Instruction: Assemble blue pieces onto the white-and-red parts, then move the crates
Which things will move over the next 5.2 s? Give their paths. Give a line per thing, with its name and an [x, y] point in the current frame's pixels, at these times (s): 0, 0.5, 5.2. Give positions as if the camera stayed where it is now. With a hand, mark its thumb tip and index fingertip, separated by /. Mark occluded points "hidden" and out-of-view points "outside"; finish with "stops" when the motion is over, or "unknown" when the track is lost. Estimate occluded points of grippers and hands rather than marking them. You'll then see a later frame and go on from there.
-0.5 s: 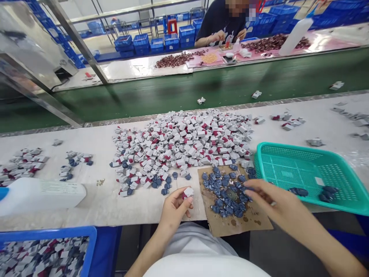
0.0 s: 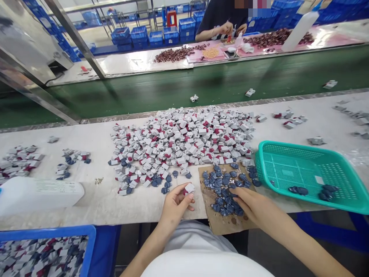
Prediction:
left hand: [195, 194]/[191, 185] [199, 198]/[196, 186] [206, 187]/[203, 181]

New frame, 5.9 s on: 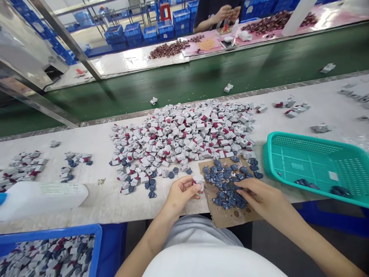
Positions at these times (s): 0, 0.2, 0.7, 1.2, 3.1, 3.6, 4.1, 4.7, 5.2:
white-and-red plastic part: [198, 183] [198, 183] [200, 187] [201, 191] hidden hidden hidden hidden hidden
white-and-red plastic part: hidden hidden hidden hidden hidden hidden [185, 113] [197, 166] [190, 202]
small dark blue piece: [232, 185] [231, 186] [232, 183] [215, 191] hidden hidden hidden hidden hidden
left hand: [202, 185]/[201, 180] [205, 187]/[200, 183] [209, 198]/[199, 187] [211, 202]/[200, 190] [115, 105]/[111, 104] [180, 92]/[176, 93] [195, 116]/[187, 116] [205, 167]/[200, 159] [192, 198]/[197, 191]
right hand: [240, 190]/[234, 186] [239, 189]/[234, 191] [236, 189]/[233, 191] [220, 194]/[218, 191] unknown

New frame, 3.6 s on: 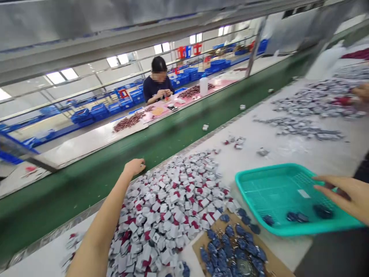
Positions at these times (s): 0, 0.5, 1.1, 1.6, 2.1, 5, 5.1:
white-and-red plastic part: hidden [156, 194] outside outside outside hidden hidden
white-and-red plastic part: hidden hidden hidden hidden hidden [149, 164] [145, 158]
left hand: [148, 162]/[145, 163] [166, 194]/[160, 193] outside/[189, 273] outside outside [153, 161]/[151, 163] [145, 157]/[145, 159]

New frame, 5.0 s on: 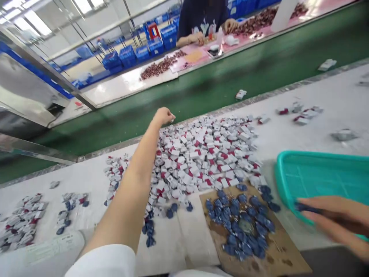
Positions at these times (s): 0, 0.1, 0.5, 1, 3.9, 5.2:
white-and-red plastic part: [172, 119] [168, 109] [138, 174] [190, 242] hidden hidden
white-and-red plastic part: hidden hidden hidden hidden [179, 109] [195, 249]
left hand: [177, 115]/[174, 117] [169, 108]/[168, 111] [134, 169]/[138, 168] [190, 256]/[187, 228] [182, 112]/[182, 112] [200, 265]/[196, 240]

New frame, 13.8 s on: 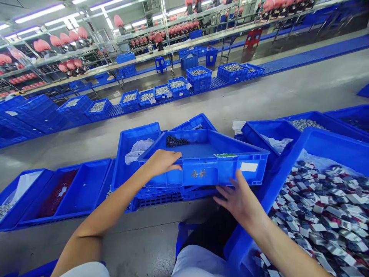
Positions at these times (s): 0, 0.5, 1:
blue plastic crate with dark pieces: [203, 158] [211, 157] [182, 148]
left hand: [180, 168]/[177, 160] [191, 170]/[185, 159] [175, 183]/[167, 167]

